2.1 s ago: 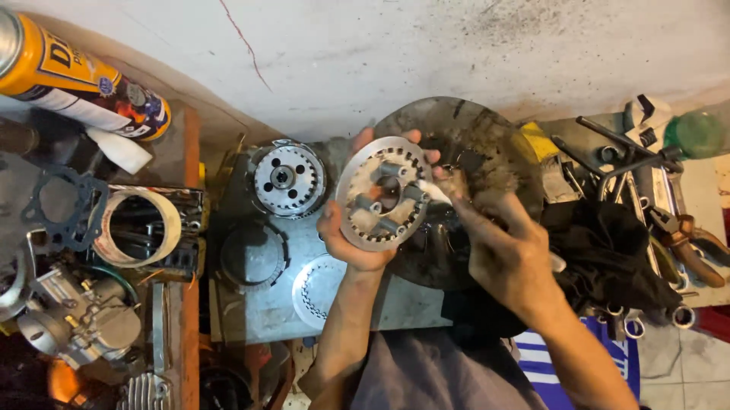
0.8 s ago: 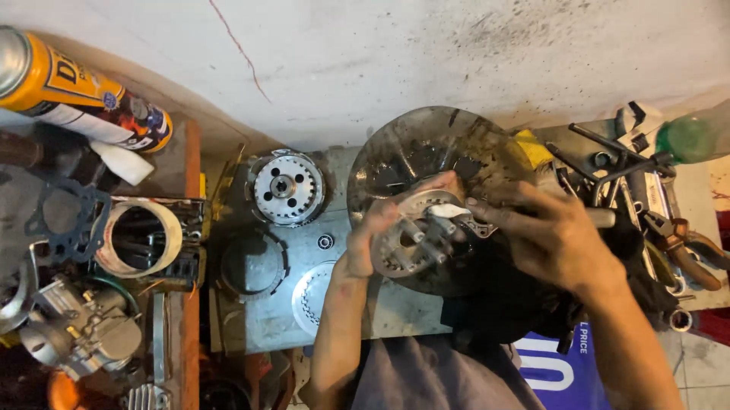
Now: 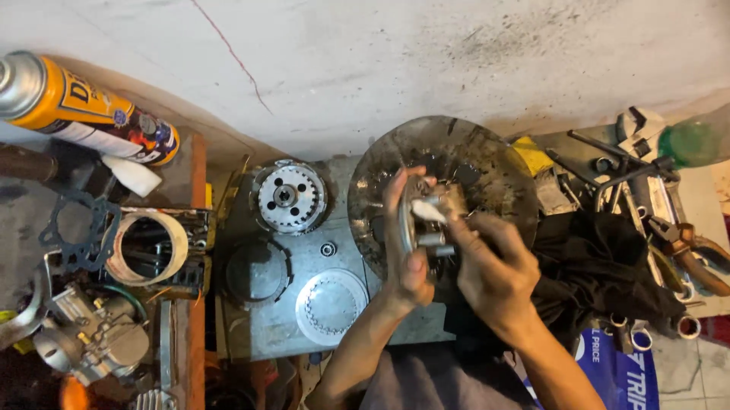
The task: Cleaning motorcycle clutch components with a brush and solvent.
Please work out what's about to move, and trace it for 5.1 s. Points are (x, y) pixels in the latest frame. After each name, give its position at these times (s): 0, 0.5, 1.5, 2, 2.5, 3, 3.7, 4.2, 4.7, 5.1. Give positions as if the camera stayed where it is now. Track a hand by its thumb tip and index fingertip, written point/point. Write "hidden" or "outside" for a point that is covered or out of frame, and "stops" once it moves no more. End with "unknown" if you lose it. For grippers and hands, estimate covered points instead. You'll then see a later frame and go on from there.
round silver clutch pressure plate: (413, 225) (424, 245) (401, 226) (400, 198) (371, 241) (362, 231) (389, 223) (380, 223) (412, 189) (417, 230)
white toothbrush: (473, 235) (535, 226) (539, 255) (459, 276) (456, 275) (459, 255) (466, 248) (466, 273) (508, 235) (487, 217)
left hand: (411, 260)/(400, 170) (382, 264)/(429, 182) (349, 220)/(413, 157) (336, 225)/(362, 141) (337, 222)/(349, 184) (320, 217)/(341, 183) (337, 233)/(377, 170) (391, 244)/(396, 174) (414, 183)/(396, 146) (362, 206)/(422, 170)
right hand: (473, 236)/(456, 216) (536, 224)/(523, 201) (533, 255)/(527, 229) (460, 287)/(446, 256) (449, 291)/(439, 276) (458, 267)/(446, 256) (460, 262)/(447, 243) (475, 288)/(454, 263) (469, 258)/(475, 229) (472, 222)/(461, 229)

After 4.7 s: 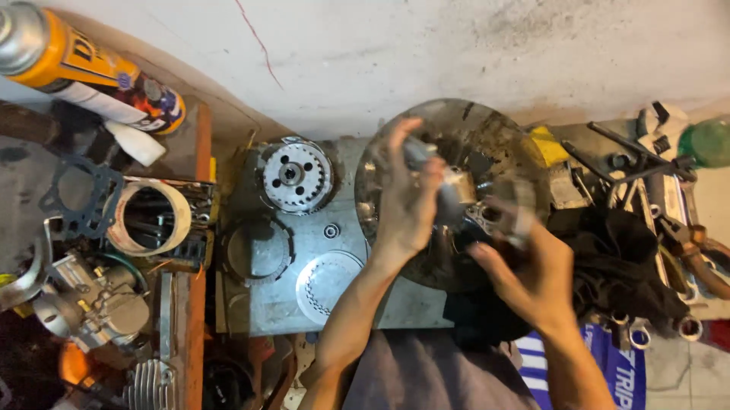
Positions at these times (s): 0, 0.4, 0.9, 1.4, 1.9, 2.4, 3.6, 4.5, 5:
round silver clutch pressure plate: (427, 177) (430, 219) (430, 207) (408, 193) (394, 178) (398, 198) (443, 204) (429, 192) (435, 188)
white toothbrush: (520, 228) (500, 209) (461, 253) (491, 225) (440, 262) (459, 276) (469, 241) (583, 241) (583, 241)
clear plastic bottle of green solvent: (707, 141) (707, 141) (707, 141) (707, 141) (707, 141) (707, 141) (707, 141) (707, 141) outside
left hand: (431, 170)/(410, 130) (374, 192)/(438, 157) (406, 196)/(443, 161) (369, 174)/(418, 132) (351, 172)/(371, 122) (356, 190)/(368, 139) (432, 188)/(461, 158) (394, 178)/(419, 164) (444, 188)/(440, 167)
right hand: (478, 250)/(486, 221) (484, 213)/(472, 220) (453, 254)/(439, 213) (483, 227)/(482, 187) (432, 270)/(426, 236) (449, 279)/(442, 250) (457, 257)/(452, 238) (715, 186)/(717, 189) (717, 124)/outside

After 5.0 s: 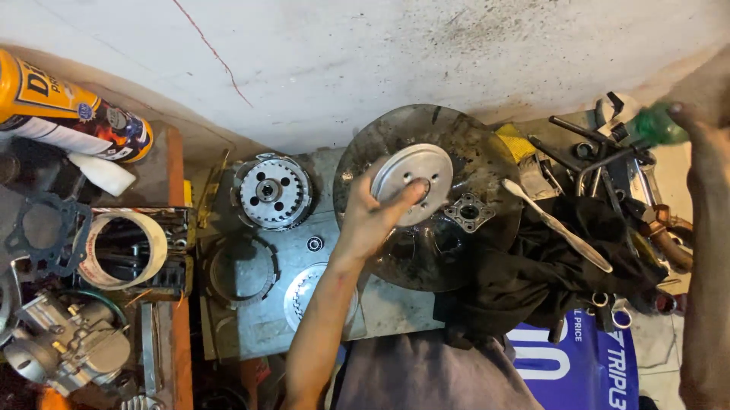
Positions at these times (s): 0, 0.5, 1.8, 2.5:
round silver clutch pressure plate: (412, 184) (418, 168) (415, 163) (408, 174)
clear plastic bottle of green solvent: (701, 102) (660, 151) (639, 161) (620, 179)
left hand: (420, 184)/(415, 164) (432, 163)/(427, 157) (417, 182)/(411, 146) (373, 140)/(397, 142)
right hand: (673, 110)/(704, 86) (671, 171)/(641, 123) (641, 176)/(593, 138) (628, 188)/(581, 155)

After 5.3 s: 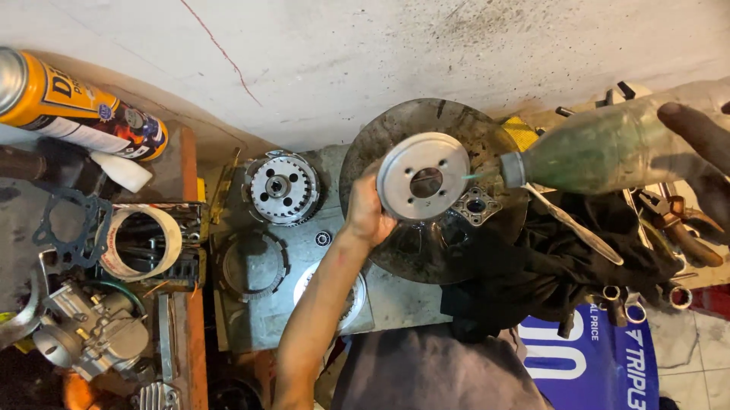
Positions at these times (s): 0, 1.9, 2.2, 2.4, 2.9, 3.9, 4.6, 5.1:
round silver clutch pressure plate: (424, 178) (264, 179) (247, 188) (255, 189) (269, 177) stops
white toothbrush: (566, 220) (566, 220) (566, 220) (566, 220) (566, 220) (553, 202) (477, 241) (478, 249)
clear plastic bottle of green solvent: hidden hidden (694, 75) (728, 99) outside (668, 107) stops
small square bearing plate: (476, 205) (476, 205) (476, 205) (476, 205) (476, 205) (406, 173) (367, 197) (366, 206)
left hand: (387, 156)/(419, 149) (234, 177)/(234, 174) (226, 189)/(218, 181) (237, 193)/(215, 179) (348, 190)/(324, 173) (409, 180)/(407, 167) (365, 207)/(361, 195) (364, 218)/(359, 208)

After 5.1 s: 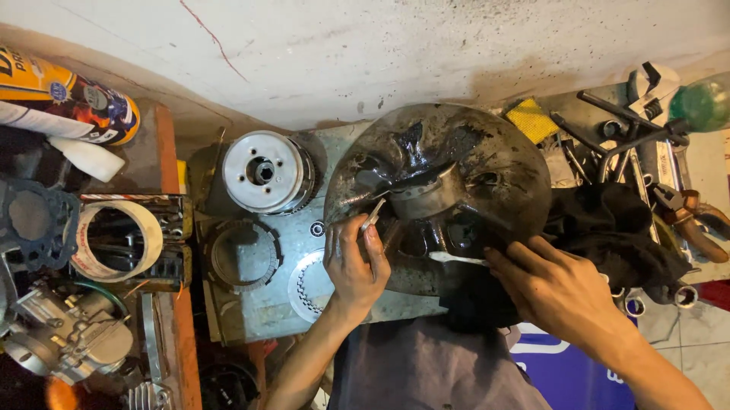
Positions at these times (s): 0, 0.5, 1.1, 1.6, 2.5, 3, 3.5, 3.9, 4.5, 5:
white toothbrush: (495, 263) (496, 265) (496, 262) (495, 267) (461, 229) (501, 209) (472, 241) (472, 230) (480, 229) (486, 247)
small square bearing plate: (373, 215) (386, 229) (393, 231) (380, 237) (366, 196) (398, 183) (427, 184) (442, 191) (444, 207) (420, 202)
left hand: (369, 226)/(364, 216) (382, 240)/(376, 231) (387, 242)/(382, 232) (378, 250)/(371, 239) (360, 206)/(352, 194) (373, 186)/(372, 183) (395, 194)/(419, 153) (415, 217)/(428, 156) (412, 231)/(429, 166) (376, 217)/(416, 164)
right hand: (502, 282)/(488, 247) (501, 282)/(490, 253) (500, 277)/(492, 251) (503, 286)/(491, 255) (489, 247)/(454, 218) (515, 228)/(506, 205) (487, 252)/(474, 229) (483, 245)/(477, 223) (485, 245)/(483, 221) (489, 259)/(485, 239)

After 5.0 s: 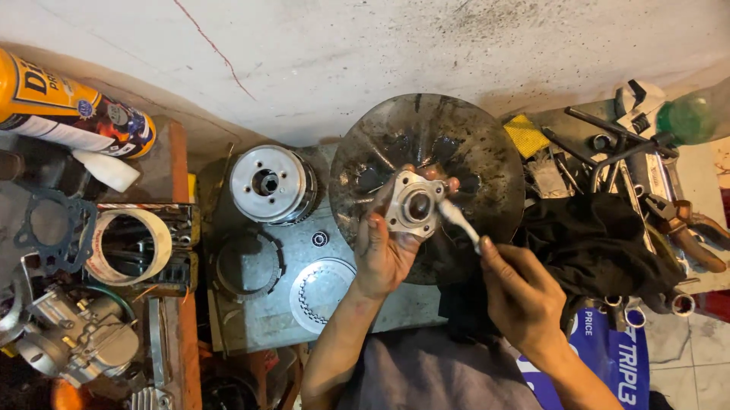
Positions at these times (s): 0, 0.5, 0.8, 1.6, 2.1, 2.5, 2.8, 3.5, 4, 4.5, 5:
white toothbrush: (480, 248) (470, 236) (463, 204) (458, 222) (463, 246) (461, 238) (471, 234) (466, 230) (454, 251) (456, 256) (464, 255)
small square bearing plate: (415, 205) (407, 200) (432, 213) (419, 206) (410, 192) (432, 206) (417, 207) (429, 216) (414, 200) (424, 205) (403, 202)
left hand: (373, 218)/(411, 170) (365, 218)/(391, 166) (381, 222)/(414, 175) (390, 222)/(409, 165) (387, 213)/(394, 156) (407, 232)/(411, 171) (387, 229)/(396, 168) (391, 226)/(410, 169) (384, 222)/(396, 162) (386, 229)/(404, 165) (366, 229)/(379, 161)
right hand: (484, 261)/(479, 241) (476, 254)/(470, 230) (472, 231)/(467, 203) (469, 241)/(463, 214) (471, 261)/(461, 238) (468, 252)/(459, 231) (475, 246)/(471, 223) (475, 243)/(470, 221) (463, 262)/(454, 240) (462, 268)/(451, 243) (470, 267)/(461, 245)

